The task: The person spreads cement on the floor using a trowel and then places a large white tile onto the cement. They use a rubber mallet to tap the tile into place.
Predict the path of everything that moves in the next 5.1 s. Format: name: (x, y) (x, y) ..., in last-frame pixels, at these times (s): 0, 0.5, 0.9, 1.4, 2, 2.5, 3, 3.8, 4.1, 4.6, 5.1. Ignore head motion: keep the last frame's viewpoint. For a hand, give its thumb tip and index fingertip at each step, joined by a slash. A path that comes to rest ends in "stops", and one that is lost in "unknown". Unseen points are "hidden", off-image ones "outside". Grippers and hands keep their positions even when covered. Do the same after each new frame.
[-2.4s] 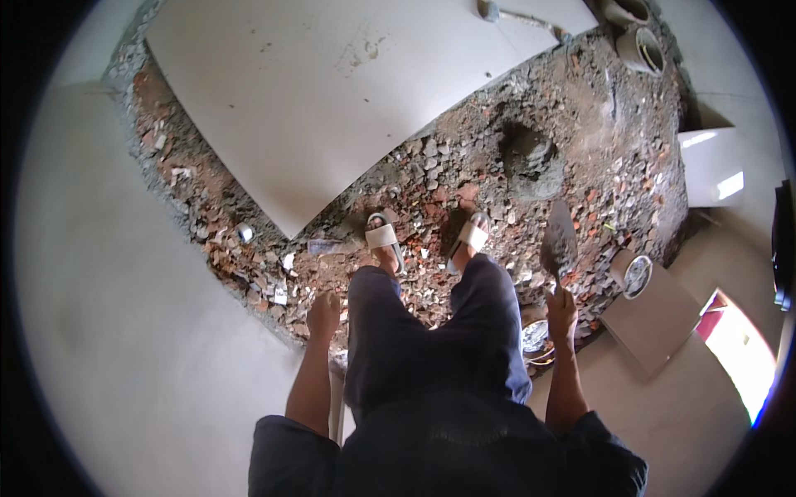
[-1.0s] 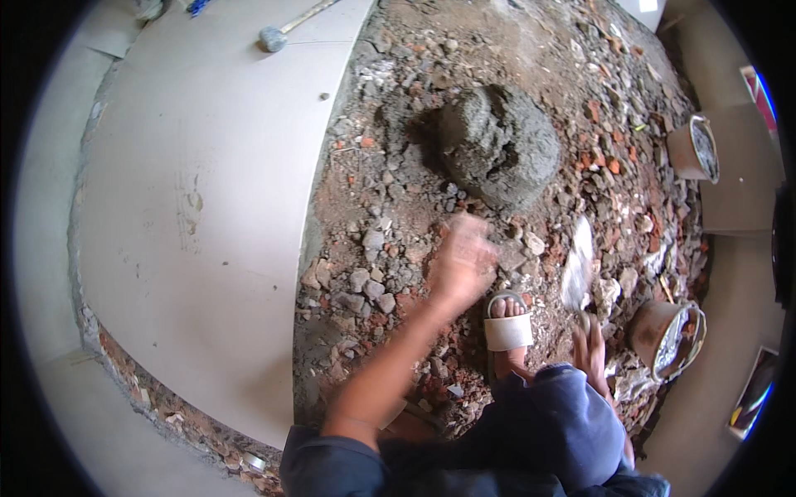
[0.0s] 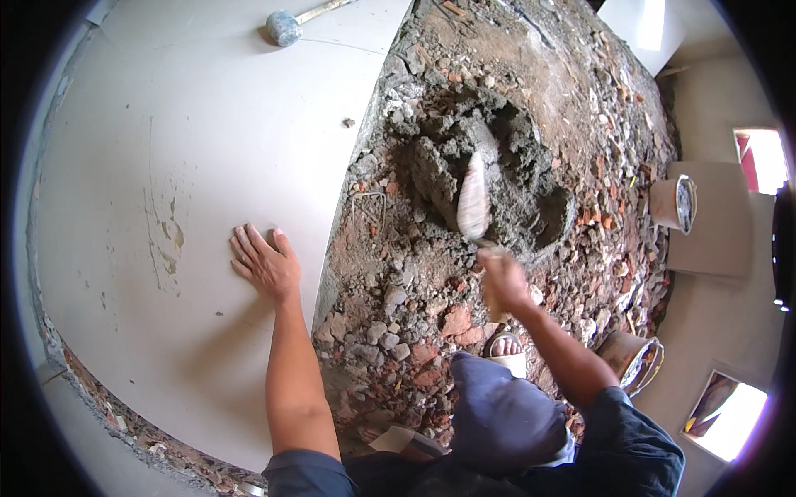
steel trowel with wooden handle: (474, 209) (565, 212) (476, 101) (427, 143) (538, 226) (559, 181) (517, 139) (574, 175) (528, 113) (427, 181) (392, 223)
right hand: (485, 255)/(490, 256) (560, 196)/(561, 198) (478, 142)/(480, 147) (474, 177)/(478, 177) (568, 262)/(575, 258) (576, 221)/(579, 226) (543, 179)/(550, 179) (583, 214)/(582, 203) (541, 160)/(541, 156) (495, 205)/(502, 205) (448, 246)/(447, 241)

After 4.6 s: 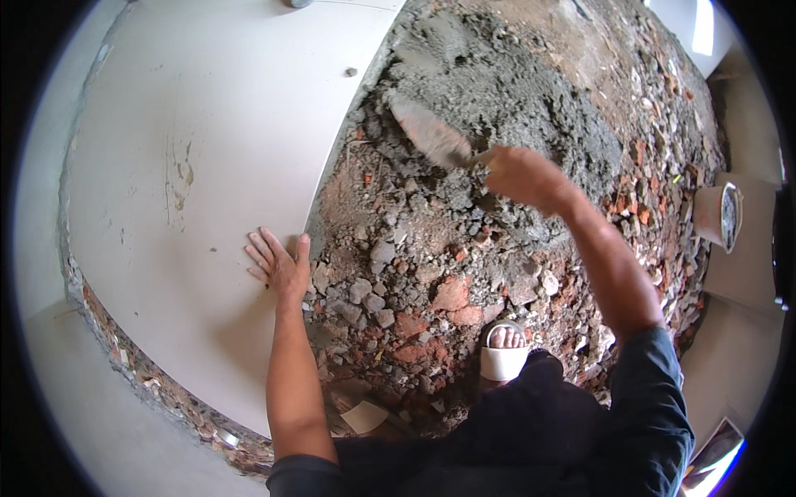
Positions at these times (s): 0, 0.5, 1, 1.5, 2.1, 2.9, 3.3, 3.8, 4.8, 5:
steel trowel with wooden handle: (432, 134) (390, 175) (495, 237) (462, 234) (513, 292) (682, 404) (676, 376) (677, 398) (718, 429) (688, 441)
left hand: (304, 237)/(258, 231) (300, 233)/(260, 228) (296, 281)/(265, 260) unknown
right hand: (508, 167)/(516, 169) (448, 205)/(450, 202) (531, 293)/(533, 285) (505, 272)/(506, 272) (526, 365)/(539, 347) (665, 431)/(664, 429) (656, 390)/(657, 391) (661, 420)/(664, 416) unknown

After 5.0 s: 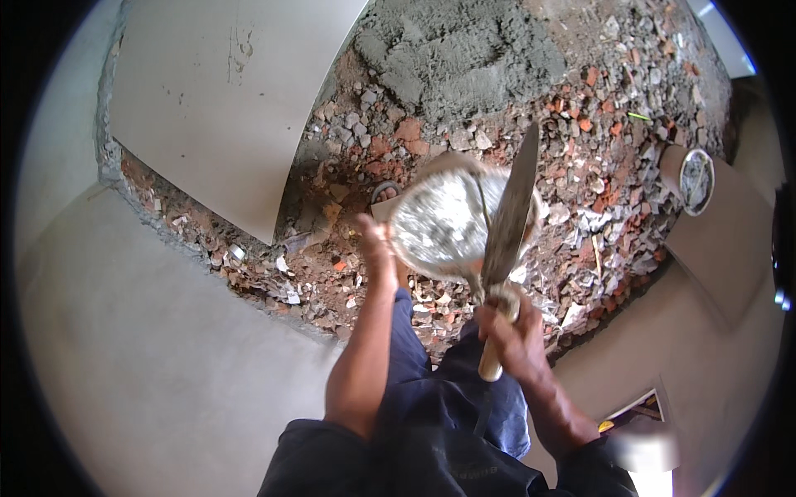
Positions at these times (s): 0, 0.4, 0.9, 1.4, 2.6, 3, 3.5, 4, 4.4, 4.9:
steel trowel with wooden handle: (510, 224) (475, 106) (489, 121) (551, 130) (559, 109) (677, 164) (690, 102) (575, 95) (468, 148) (405, 96)
cement-stained orange bucket: (458, 221) (397, 109) (410, 120) (433, 138) (464, 81) (594, 115) (660, 102) (658, 90) stops
left hand: (364, 219)/(394, 223) (459, 144)/(452, 139) (359, 100)/(348, 100) (360, 158)/(331, 135) (472, 65)/(434, 46) (563, 106)/(551, 86) (529, 213)/(524, 193) (324, 138)/(314, 133) (291, 113)/(271, 112) unknown
right hand: (491, 310)/(494, 298) (454, 132)/(457, 137) (468, 139)/(473, 148) (518, 149)/(514, 153) (540, 136)/(532, 133) (652, 174)/(654, 166) (685, 128)/(688, 126) (583, 154)/(582, 149) (456, 188)/(463, 183) (413, 133)/(427, 129)

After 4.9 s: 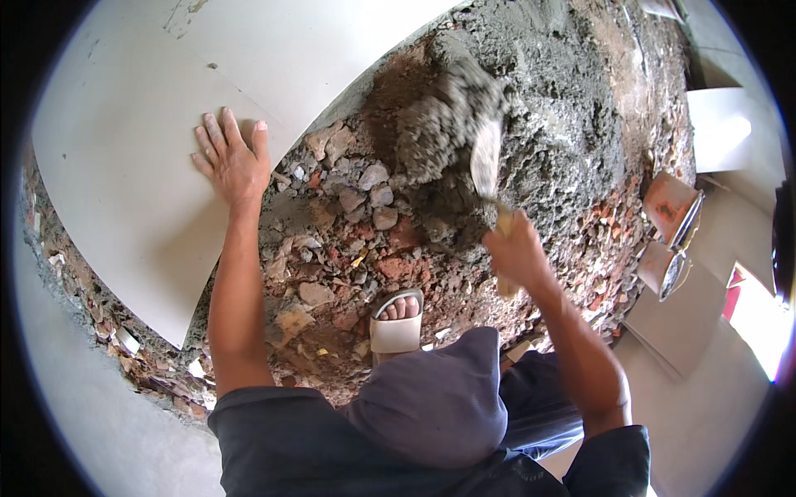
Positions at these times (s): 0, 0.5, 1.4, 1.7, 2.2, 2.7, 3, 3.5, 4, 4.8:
steel trowel with wooden handle: (486, 164) (405, 134) (466, 55) (393, 161) (489, 56) (517, 38) (522, 26) (544, 15) (546, 20) (586, 177)
right hand: (494, 234)/(503, 227) (452, 205)/(451, 184) (471, 126)/(475, 120) (446, 210)/(447, 202) (529, 102)/(542, 105) (552, 79)/(566, 96) (560, 56)/(573, 67) (571, 43)/(585, 61) (573, 53)/(579, 61) (582, 217)/(580, 229)

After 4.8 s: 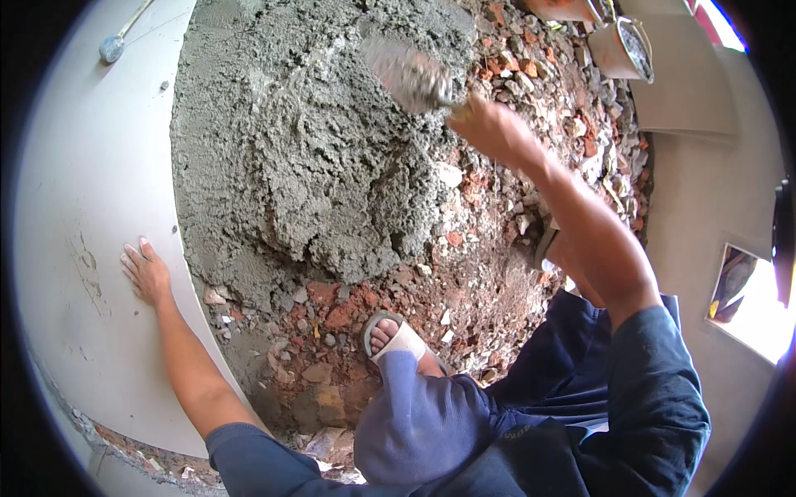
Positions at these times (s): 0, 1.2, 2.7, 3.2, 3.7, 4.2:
steel trowel with wooden handle: (410, 75) (465, 40) (302, 135) (259, 214) (378, 193) (366, 249)
left hand: (143, 242)/(123, 248) (174, 282)/(151, 286) (491, 378)/(490, 385) (523, 361)/(521, 366) (525, 358)/(523, 363) (533, 356)/(531, 360)
right hand: (450, 111)/(465, 121) (508, 76)/(514, 80) (360, 85)/(350, 84) (297, 142)/(280, 145) (437, 145)/(432, 142) (383, 175)/(364, 180)

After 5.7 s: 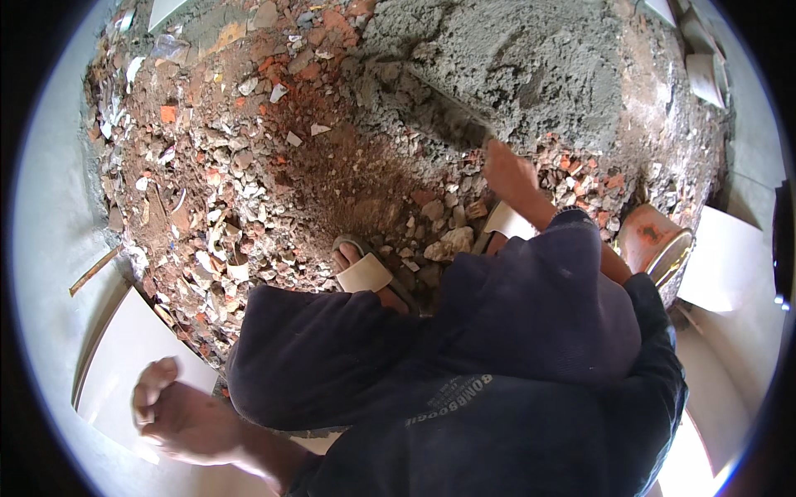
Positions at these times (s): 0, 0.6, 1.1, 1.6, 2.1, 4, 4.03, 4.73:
steel trowel with wooden handle: (448, 112) (483, 127) (535, 112) (615, 141) (593, 100) (612, 110) (612, 110) (431, 7)
left hand: (146, 420)/(143, 372) (244, 342)/(233, 282) (265, 296)/(258, 248) (284, 240)/(279, 205) (289, 200)/(285, 175) (409, 168)/(366, 148) (412, 173)/(367, 151) (243, 192)/(231, 190)
right hand: (497, 163)/(503, 155) (497, 196)/(501, 190) (540, 176)/(546, 168) (598, 181)/(605, 177) (613, 142)/(611, 139) (619, 153)/(616, 161) (618, 153)/(616, 159) (485, 32)/(494, 26)

